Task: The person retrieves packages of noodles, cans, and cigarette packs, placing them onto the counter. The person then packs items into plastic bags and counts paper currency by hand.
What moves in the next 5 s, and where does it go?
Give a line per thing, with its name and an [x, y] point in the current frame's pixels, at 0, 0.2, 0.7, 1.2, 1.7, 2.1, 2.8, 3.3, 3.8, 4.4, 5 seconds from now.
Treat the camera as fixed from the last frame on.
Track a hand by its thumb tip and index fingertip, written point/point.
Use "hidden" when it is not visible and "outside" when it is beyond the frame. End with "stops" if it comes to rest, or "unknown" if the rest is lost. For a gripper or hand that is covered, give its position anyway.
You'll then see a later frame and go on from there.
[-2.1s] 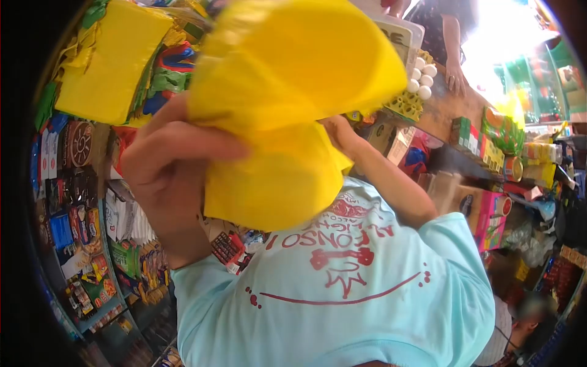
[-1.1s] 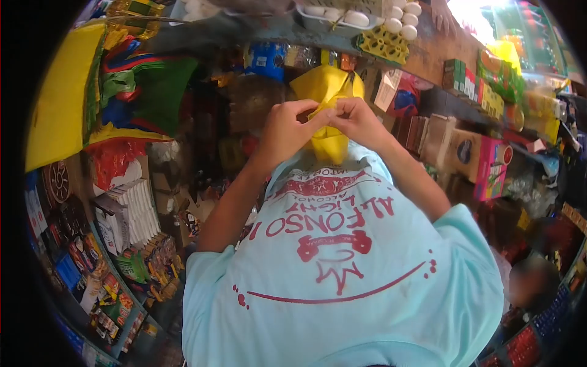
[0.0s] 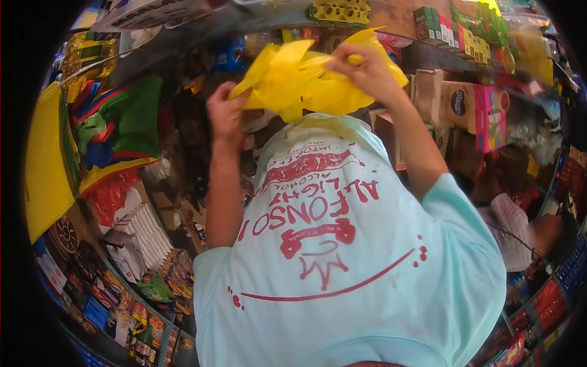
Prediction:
yellow plastic bag: [307, 81] [309, 92] [318, 94] [211, 84] [368, 46] [494, 95] [475, 68] [425, 112] [431, 93] [367, 75] [361, 77]
left hand: [251, 87]/[246, 88] [224, 106]/[217, 96] [194, 95]/[193, 79] [285, 70]/[278, 58] [409, 135]/[406, 126] [360, 105]/[371, 98] [420, 159]/[410, 137] [411, 101]/[415, 93] [430, 91]/[432, 79] [426, 89]/[424, 82] [414, 88]/[411, 81]
right hand: [327, 65]/[332, 64] [335, 71]/[339, 75] [354, 66]/[330, 36] [329, 92]/[317, 71] [428, 19]/[407, 1] [508, 45]/[493, 11] [307, 53]/[304, 35] [460, 84]/[457, 74] [476, 70]/[470, 61] [457, 12]/[456, 6] [458, 17]/[457, 13]

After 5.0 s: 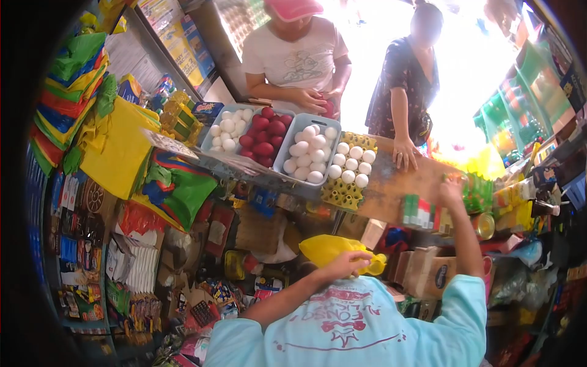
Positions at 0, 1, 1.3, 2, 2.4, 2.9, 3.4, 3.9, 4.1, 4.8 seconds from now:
yellow plastic bag: [332, 250] [305, 257] [302, 262] [309, 256] [352, 302] [260, 271] [192, 248] [232, 236] [257, 231] [375, 244]
light green plastic bag: [158, 174] [158, 174] [158, 174] [158, 174] [158, 174] [158, 174] [156, 183] [317, 240] [372, 248] [404, 262]
left hand: [368, 264]/[372, 258] [445, 329]/[454, 322] [448, 326]/[456, 319] [452, 322]/[459, 318] [417, 319]/[426, 316] [238, 275]/[250, 252] [177, 249]/[179, 227] [287, 234]/[288, 232] [300, 235]/[302, 230] [358, 244]/[364, 246]
right hand: [441, 196]/[443, 191] [268, 222]/[250, 192] [280, 207]/[266, 177] [322, 194]/[317, 164] [273, 246]/[253, 228] [217, 214]/[215, 207] [172, 174]/[173, 179] [351, 231]/[343, 232] [408, 248]/[399, 250] [453, 259]/[454, 247]

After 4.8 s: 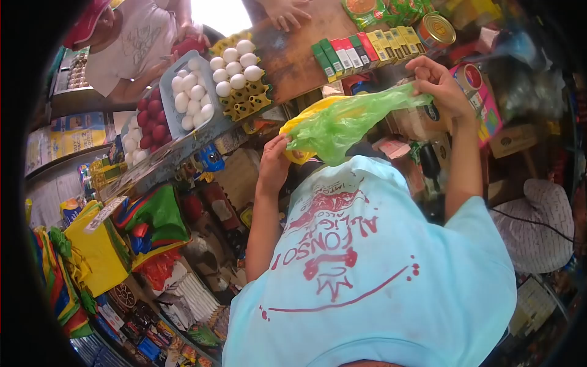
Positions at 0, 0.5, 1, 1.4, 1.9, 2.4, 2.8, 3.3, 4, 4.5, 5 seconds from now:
yellow plastic bag: [307, 124] [320, 153] [241, 166] [250, 162] [279, 152] [282, 151] [275, 160] [270, 163] [264, 175] [267, 171] [246, 176]
light green plastic bag: [353, 121] [337, 119] [337, 111] [327, 120] [341, 136] [357, 144] [349, 145] [345, 146] [305, 145] [332, 132] [320, 141]
bunch of yellow cigarette packs: [395, 44] [395, 44] [395, 44] [395, 44] [395, 44] [395, 44] [386, 46] [383, 46] [351, 139] [327, 130] [321, 140]
left hand: [287, 138]/[295, 134] [301, 142]/[308, 134] [312, 156]/[299, 139] [316, 165]/[315, 155] [317, 154]/[323, 150] [323, 155]/[328, 151] [316, 158]/[323, 153] [314, 160]/[321, 155] [297, 145]/[300, 133] [328, 174]/[335, 146] [297, 161]/[290, 133]
right hand: [415, 84]/[407, 68] [333, 127]/[339, 121] [296, 125]/[298, 140] [322, 124]/[312, 121] [343, 164]/[337, 155] [372, 50]/[395, 22] [372, 48]/[391, 25] [369, 49]/[390, 27] [379, 146]/[330, 114] [307, 143]/[316, 114] [305, 99]/[316, 70]

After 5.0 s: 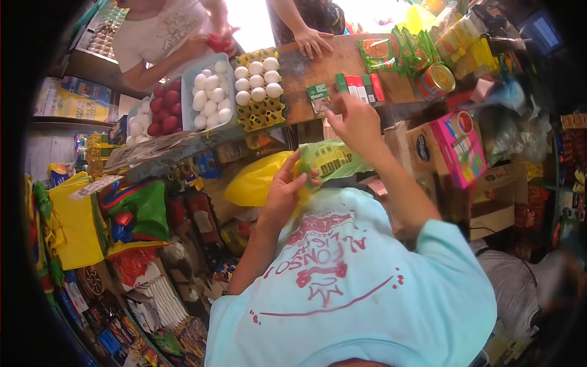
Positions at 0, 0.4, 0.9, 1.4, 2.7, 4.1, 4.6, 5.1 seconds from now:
yellow plastic bag: [255, 181] [252, 199] [261, 185] [256, 193] [246, 188] [266, 134] [272, 130] [300, 132]
light green plastic bag: [330, 161] [330, 177] [339, 171] [333, 176] [332, 145] [348, 91] [358, 90] [346, 95]
bunch of yellow cigarette packs: [330, 161] [316, 179] [329, 170] [319, 173] hidden hidden hidden hidden
bunch of red and green cigarette packs: [360, 87] [360, 87] [352, 88] [350, 86] [319, 149] hidden hidden hidden
left hand: [306, 176]/[302, 150] [311, 183]/[307, 160] [316, 184]/[314, 161] [313, 184]/[310, 161] [301, 183]/[296, 146] [328, 76]/[338, 83] [347, 63]/[350, 69] [345, 79]/[350, 77]
right hand: [323, 122]/[335, 99] [316, 106]/[346, 65] [313, 103]/[347, 66] [331, 94]/[358, 64] [301, 169]/[317, 141] [368, 89]/[371, 74] [344, 56]/[335, 55] [362, 71]/[361, 70]

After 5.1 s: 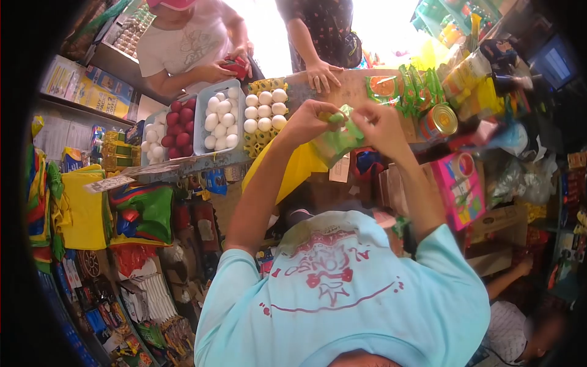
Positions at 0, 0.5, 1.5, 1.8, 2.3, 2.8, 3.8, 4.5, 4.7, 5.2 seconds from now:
yellow plastic bag: [293, 170] [269, 158] [278, 163] [296, 175] [293, 161] [277, 162] [310, 208] [299, 199] [291, 205] [266, 211]
light green plastic bag: [338, 139] [348, 140] [348, 148] [341, 152] [354, 151] [337, 152] [327, 132] stops
orange can with gold lid: [437, 122] [437, 122] [437, 122] [437, 122] [437, 122] [437, 122] [437, 122] [435, 130] [432, 141] [304, 196]
left hand: [340, 123]/[345, 120] [335, 125]/[337, 117] [347, 128]/[340, 125] [336, 131]/[333, 131] [343, 138]/[341, 131] [335, 129]/[334, 122] [310, 226]/[303, 211] [314, 220]/[310, 206] [313, 210]/[308, 189] [246, 218]/[290, 188]
right hand: [355, 116]/[355, 115] [337, 105]/[332, 117] [340, 113]/[341, 113] [344, 130]/[346, 126] [345, 124]/[342, 120] [345, 125]/[342, 123] [397, 127]/[423, 114] [442, 126]/[434, 129] [442, 140]/[432, 138] [316, 187]/[294, 183]

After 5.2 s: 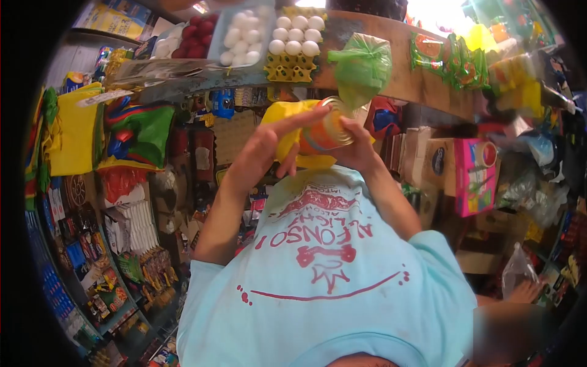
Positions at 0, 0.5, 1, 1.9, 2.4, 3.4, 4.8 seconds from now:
yellow plastic bag: [286, 124] [249, 147] [250, 146] [280, 145] [300, 147] [335, 135] [352, 157]
orange can with gold lid: [327, 127] [288, 139] [310, 135] [336, 142] [332, 141] hidden hidden
green noodle packets: [449, 58] [449, 58] [449, 58] [449, 58] [449, 58] [449, 58] [473, 69]
left hand: [261, 123]/[319, 108] [179, 142]/[235, 138] [178, 175]/[262, 131] [218, 156]/[311, 124] [198, 141]/[307, 106] [310, 134]/[367, 100] [306, 148]/[339, 138]
right hand: [344, 119]/[316, 111] [286, 152]/[278, 133] [315, 152]/[306, 133] [329, 148]/[325, 140] [332, 149]/[337, 131] [325, 142]/[328, 134] [449, 47]/[457, 37]

